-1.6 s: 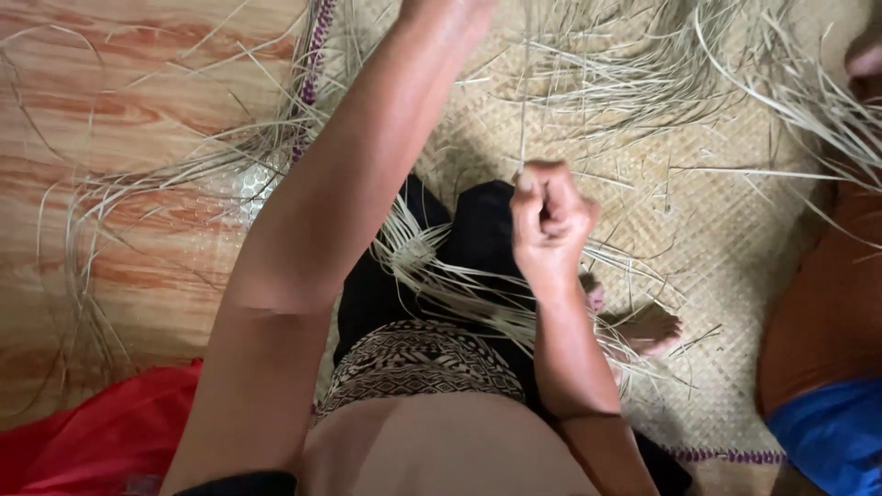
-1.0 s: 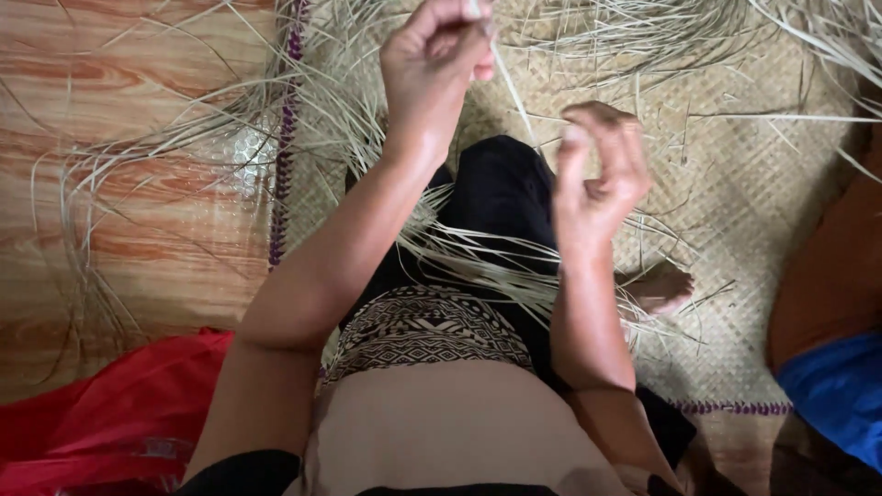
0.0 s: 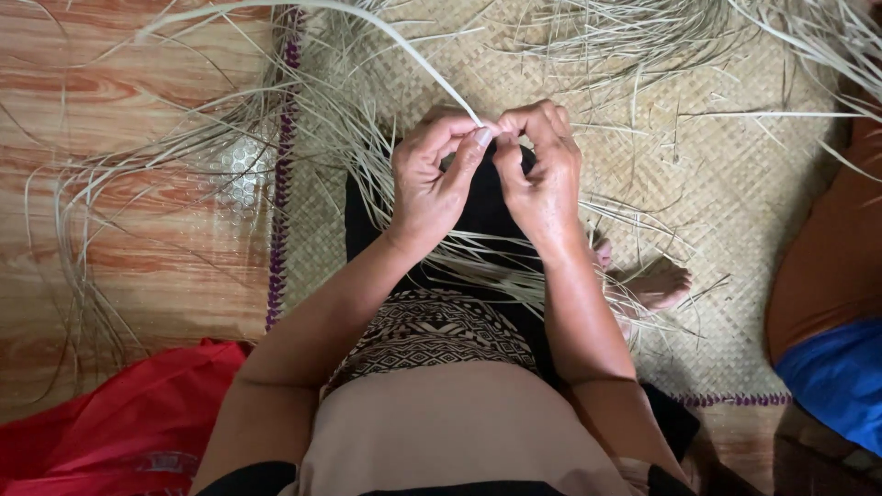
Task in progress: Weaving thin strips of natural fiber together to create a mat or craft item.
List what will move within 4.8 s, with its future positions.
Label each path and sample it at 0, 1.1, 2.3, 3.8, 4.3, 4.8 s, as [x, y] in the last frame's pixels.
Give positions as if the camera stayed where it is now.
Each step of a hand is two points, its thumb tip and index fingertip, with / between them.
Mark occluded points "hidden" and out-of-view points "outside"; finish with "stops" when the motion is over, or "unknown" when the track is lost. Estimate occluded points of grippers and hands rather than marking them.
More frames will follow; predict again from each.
long pale fiber strip: [365, 17] [372, 85] [354, 126] [409, 75] [438, 72] [431, 100]
left hand: [485, 133]/[493, 123] [406, 114]/[409, 107] [466, 152]/[463, 142] [468, 149]/[467, 135] [475, 154]/[475, 146] [448, 125]/[446, 113]
right hand: [505, 133]/[499, 138] [500, 135]/[494, 138] [488, 150]/[483, 155] [481, 160]/[472, 166] [487, 162]/[479, 170] [516, 162]/[508, 151]

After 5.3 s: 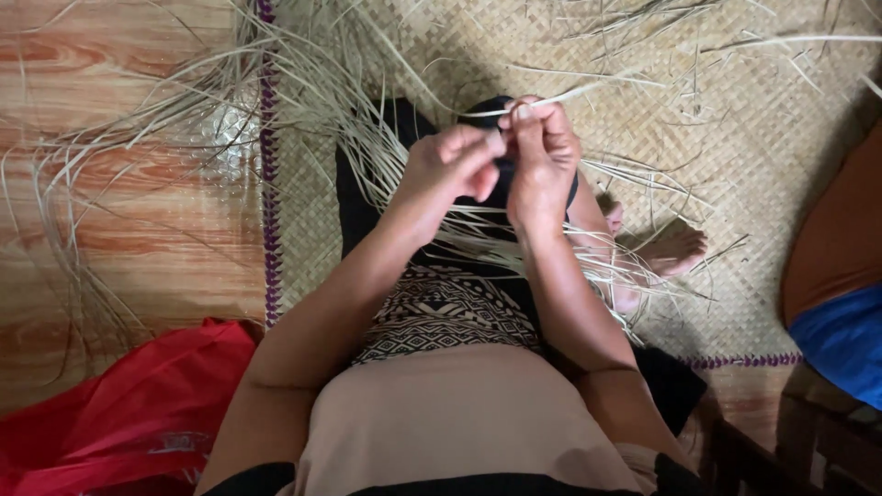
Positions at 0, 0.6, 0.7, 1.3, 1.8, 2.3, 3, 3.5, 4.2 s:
long pale fiber strip: [462, 113] [542, 109] [544, 110] [560, 113] [580, 111] [551, 136] [547, 111] [561, 91] [517, 143]
left hand: [492, 151]/[486, 139] [504, 131]/[514, 134] [502, 131]/[515, 135] [502, 145]/[514, 151] [487, 172]/[498, 184] [434, 218]/[445, 222] [270, 173]/[273, 145] [492, 143]/[494, 150] [472, 174]/[474, 192]
right hand: [524, 108]/[513, 117] [520, 124]/[522, 124] [520, 125]/[521, 127] [532, 129]/[534, 137] [558, 122]/[563, 126] [590, 107]/[592, 112] [604, 105]/[599, 104] [519, 120]/[513, 123] [584, 135]/[608, 135]

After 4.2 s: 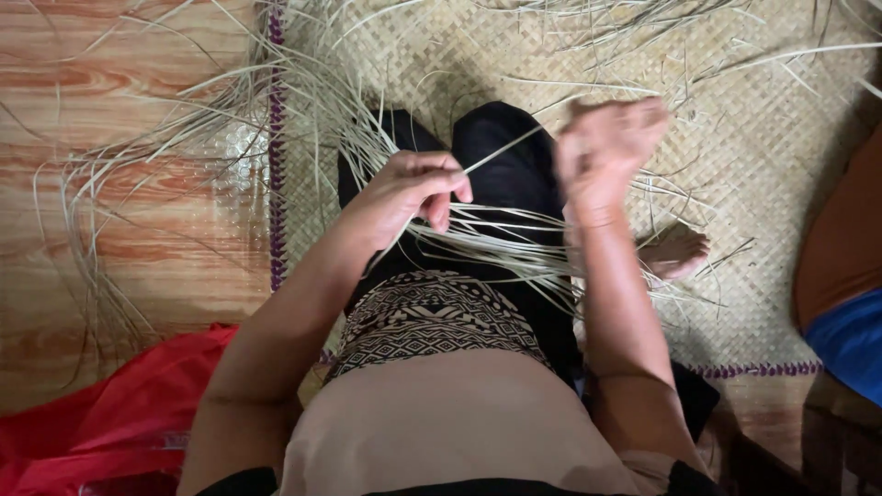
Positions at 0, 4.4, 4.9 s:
long pale fiber strip: [503, 149] [311, 70] [328, 85]
left hand: [459, 180]/[463, 197] [84, 92]/[79, 94] [322, 86]/[318, 79]
right hand: [569, 139]/[591, 139] [672, 17]/outside [341, 85]/[331, 96]

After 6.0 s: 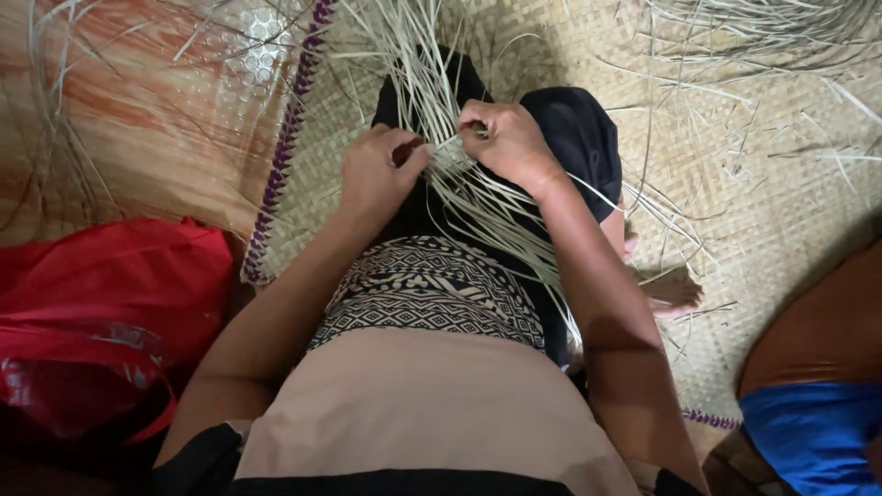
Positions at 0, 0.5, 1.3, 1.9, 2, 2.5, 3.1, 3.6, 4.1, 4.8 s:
small woven fiber piece with long loose ends: [449, 157] [448, 160] [448, 160] [424, 143] [421, 146] [441, 165] [449, 169] [438, 168] stops
left hand: [430, 149]/[418, 146] [417, 155]/[424, 151] [424, 153]/[420, 153] [393, 144]/[397, 143] [391, 152]/[392, 150] [412, 162]/[408, 165] [421, 166]/[417, 164] [411, 168]/[414, 171] [409, 166]/[414, 167] [416, 162]/[422, 154]
right hand: [467, 131]/[460, 130] [465, 136]/[453, 132] [464, 138]/[452, 140] [441, 125]/[431, 127] [444, 129]/[433, 119] [592, 80]/[593, 83] [613, 115]/[609, 122] [622, 90]/[619, 85] [428, 147]/[417, 127] [414, 143]/[413, 136]

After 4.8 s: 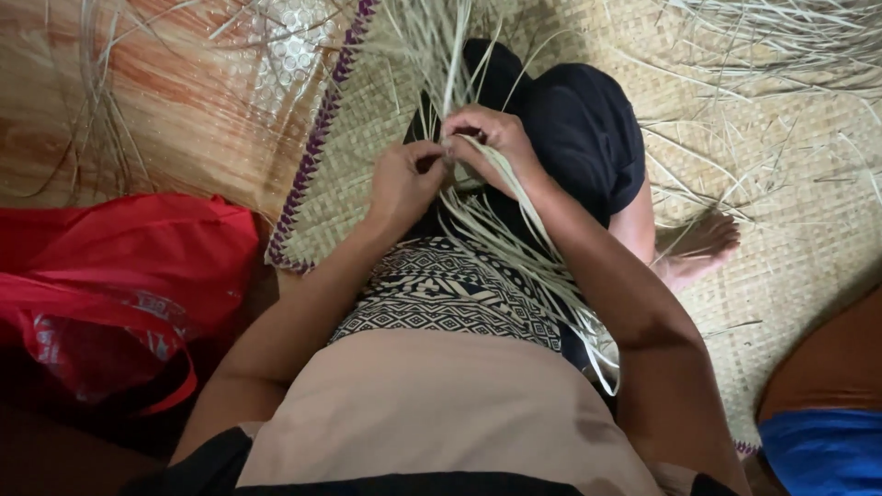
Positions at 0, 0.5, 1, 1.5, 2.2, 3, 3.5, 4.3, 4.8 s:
small woven fiber piece with long loose ends: [466, 172] [468, 167] [462, 176] [472, 166] [478, 180] [476, 176] [489, 172] [476, 177] [470, 173]
left hand: [446, 165]/[453, 158] [445, 157]/[450, 161] [445, 153]/[450, 163] [447, 152]/[454, 158] [461, 166]/[464, 176] [463, 152]/[462, 167] [467, 159]/[469, 176] [472, 161]/[468, 174] [455, 153]/[456, 165]
right hand: [447, 147]/[447, 139] [434, 117]/[429, 101] [464, 173]/[457, 171] [449, 119]/[449, 110] [472, 134]/[460, 119] [467, 184]/[470, 180] [461, 106]/[462, 85] [471, 178]/[471, 169] [471, 179]/[481, 143]

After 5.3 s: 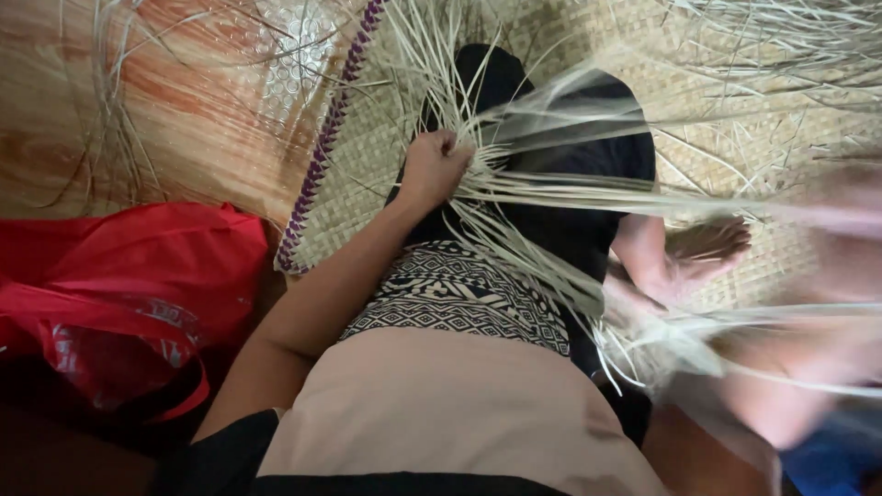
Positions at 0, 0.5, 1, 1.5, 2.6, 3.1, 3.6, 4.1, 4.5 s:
small woven fiber piece with long loose ends: [475, 165] [483, 164] [470, 167] [463, 165] [450, 156] [451, 158] [468, 159] [469, 151] [470, 152]
left hand: [466, 156]/[453, 165] [473, 147]/[459, 141] outside [426, 159]/[435, 153] [278, 103]/[304, 107] [52, 80]/[72, 79] [446, 158]/[450, 153] [451, 128]/[453, 146] [451, 133]/[455, 149]
right hand: [655, 204]/[712, 150] [614, 289]/[627, 206] [479, 200]/[483, 193] [465, 206]/[486, 194] [430, 153]/[425, 153] [465, 125]/[454, 115] [510, 138]/[504, 131] [479, 130]/[474, 134] [473, 134]/[475, 137]

